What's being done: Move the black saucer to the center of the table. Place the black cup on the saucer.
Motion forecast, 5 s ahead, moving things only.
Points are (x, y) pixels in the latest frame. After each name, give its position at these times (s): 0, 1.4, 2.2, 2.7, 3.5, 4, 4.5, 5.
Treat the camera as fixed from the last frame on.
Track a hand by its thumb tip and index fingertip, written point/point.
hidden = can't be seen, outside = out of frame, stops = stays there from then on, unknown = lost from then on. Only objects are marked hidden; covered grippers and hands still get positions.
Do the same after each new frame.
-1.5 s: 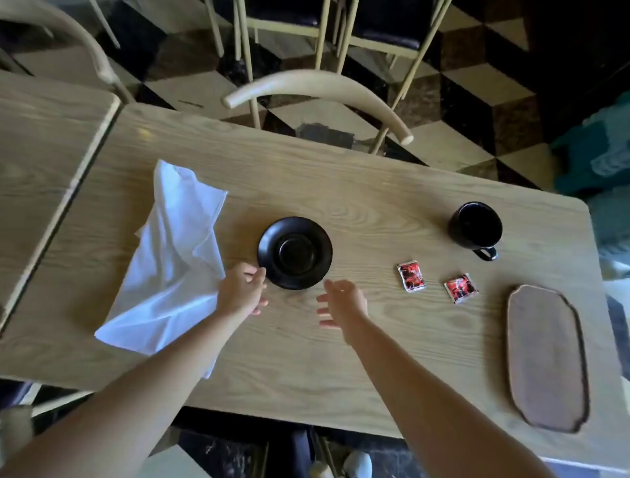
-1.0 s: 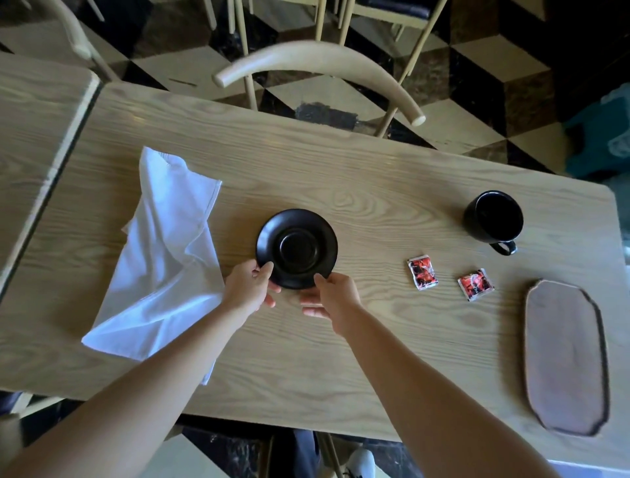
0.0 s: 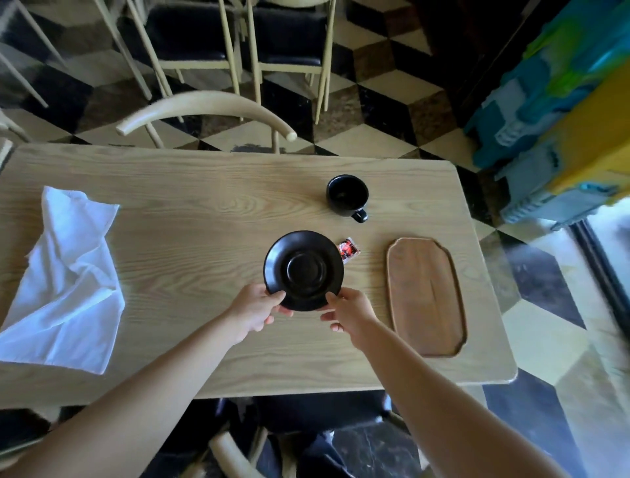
black saucer: (303, 270) (350, 298) stops
black cup: (348, 195) (348, 195) (348, 195) (348, 195) (345, 198) (365, 201) (378, 243) (370, 284)
left hand: (283, 293)/(285, 296) (337, 319)/(334, 327) (346, 312)/(334, 334) (345, 230)/(329, 218) (342, 224)/(333, 188) (366, 229)/(354, 185) (376, 283)/(363, 223) (365, 320)/(357, 272)
right hand: (329, 295)/(322, 298) (379, 317)/(376, 322) (393, 309)/(389, 331) (385, 221)/(381, 216) (344, 224)/(354, 189) (358, 231)/(375, 190) (373, 281)/(393, 228) (368, 320)/(381, 271)

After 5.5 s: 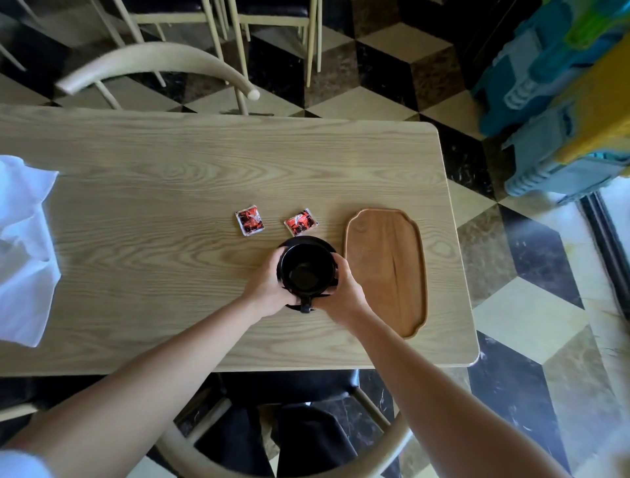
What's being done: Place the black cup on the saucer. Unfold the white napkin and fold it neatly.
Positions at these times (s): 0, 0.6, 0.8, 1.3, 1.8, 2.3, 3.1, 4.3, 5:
white cloth napkin: (23, 251) (23, 251) (23, 251) (23, 251) (23, 251) (23, 251) (2, 238) (11, 217) (19, 174)
left hand: (308, 305)/(295, 251) (302, 302)/(288, 249) (299, 303)/(287, 248) (260, 272)/(257, 244) (85, 272)/(88, 270) outside outside outside outside
right hand: (302, 305)/(325, 256) (302, 302)/(324, 253) (304, 301)/(326, 251) (329, 279)/(334, 256) (149, 255)/(149, 247) (38, 301)/(44, 292) outside outside (70, 85)/(74, 79)

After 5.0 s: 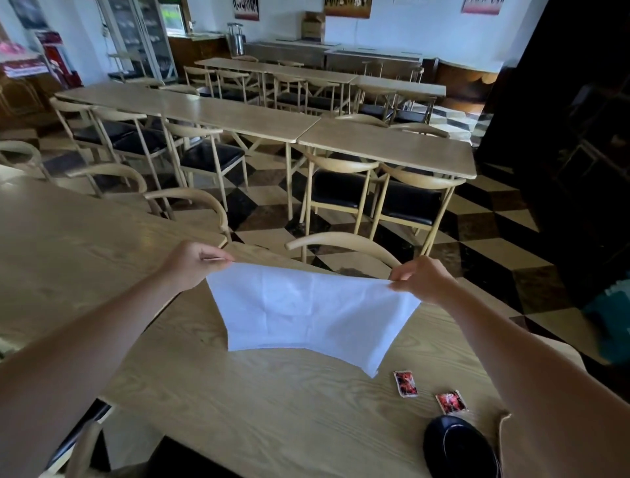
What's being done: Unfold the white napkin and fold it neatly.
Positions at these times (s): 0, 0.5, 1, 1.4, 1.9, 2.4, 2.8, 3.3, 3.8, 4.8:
white cloth napkin: (310, 310) (312, 294) (313, 262) (304, 355) (294, 397) (298, 394) (298, 392) stops
left hand: (228, 265)/(235, 263) (237, 222)/(239, 221) (225, 231)/(231, 228) (209, 394)/(212, 392) (217, 377)/(217, 373) (235, 345)/(233, 350) (236, 342)/(230, 349) (236, 338)/(232, 344) (276, 387)/(268, 360) (268, 403)/(262, 374)
right hand: (389, 286)/(390, 283) (399, 252)/(398, 253) (411, 256)/(406, 257) (387, 410)/(384, 417) (372, 385)/(373, 386) (373, 362)/(374, 364) (380, 361)/(380, 368) (380, 360)/(377, 367) (294, 393)/(302, 370) (331, 399)/(339, 374)

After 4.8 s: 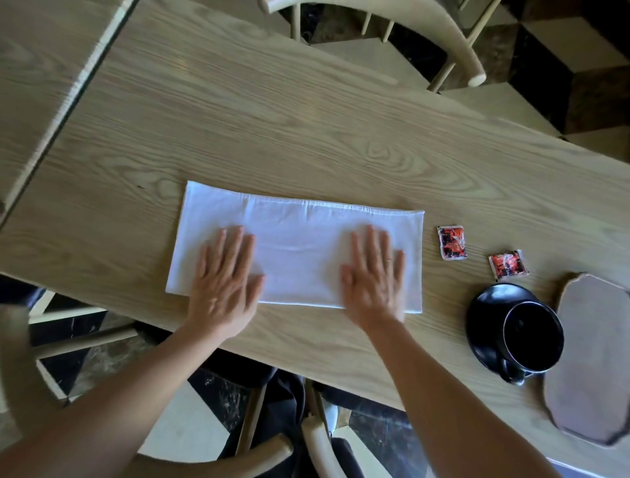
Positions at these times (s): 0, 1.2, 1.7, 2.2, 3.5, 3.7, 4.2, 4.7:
white cloth napkin: (299, 252) (301, 254) (301, 253) (355, 266) (371, 258) (368, 259) (369, 259) (375, 267)
left hand: (260, 276)/(247, 238) (202, 219)/(214, 194) (202, 217)/(190, 237) (345, 222)/(340, 217) (343, 241)/(338, 208) (362, 244)/(352, 208) (344, 234)/(341, 196) (330, 227)/(345, 222)
right hand: (348, 267)/(360, 234) (392, 234)/(403, 199) (402, 236)/(407, 237) (379, 216)/(368, 229) (414, 245)/(426, 221) (374, 231)/(380, 204) (382, 229)/(393, 203) (434, 238)/(416, 229)

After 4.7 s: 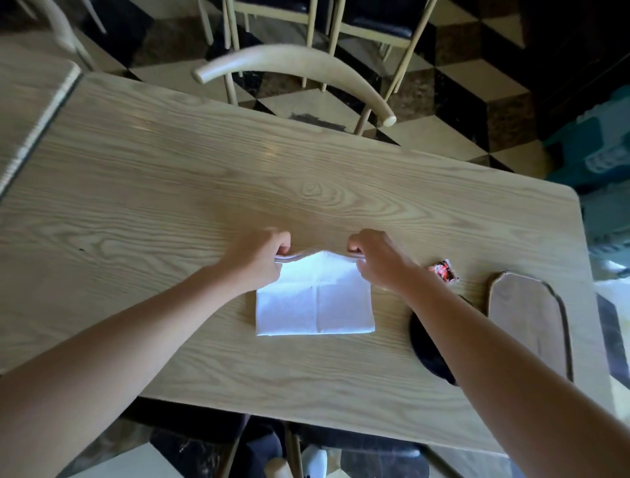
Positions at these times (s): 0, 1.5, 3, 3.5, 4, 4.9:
white cloth napkin: (316, 294) (318, 311) (313, 313) (324, 336) (330, 330) (328, 339)
left hand: (269, 262)/(280, 256) (309, 308)/(306, 272) (286, 308)/(280, 284) (283, 371)/(290, 336) (301, 390)/(319, 348) (294, 312)/(310, 293)
right hand: (366, 259)/(349, 253) (326, 306)/(345, 277) (340, 301)/(345, 279) (348, 297)/(365, 282) (356, 298)/(353, 286) (310, 350)/(320, 324)

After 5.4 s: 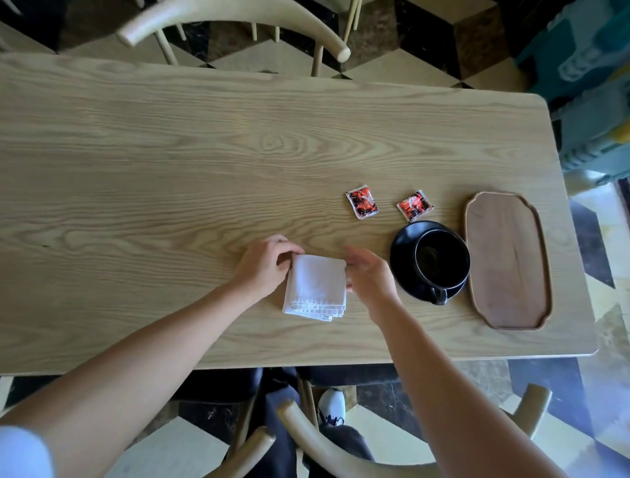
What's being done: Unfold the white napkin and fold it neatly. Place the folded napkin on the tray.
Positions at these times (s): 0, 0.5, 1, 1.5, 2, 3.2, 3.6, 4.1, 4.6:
white cloth napkin: (317, 286) (307, 276) (328, 271) (446, 377) outside outside (620, 267) (562, 232) (547, 220)
left hand: (284, 260)/(302, 253) (290, 233)/(299, 239) (319, 235)/(313, 248) (395, 265)/(390, 299) outside outside/(586, 280) (558, 213)/(532, 233) (514, 209)/(504, 223) (515, 233)/(496, 212)
right hand: (349, 273)/(335, 250) (320, 262)/(320, 254) (337, 242)/(331, 260) (480, 282)/(450, 324) outside outside/(625, 273) outside/(585, 244) (551, 211)/(541, 220) (532, 230)/(538, 201)

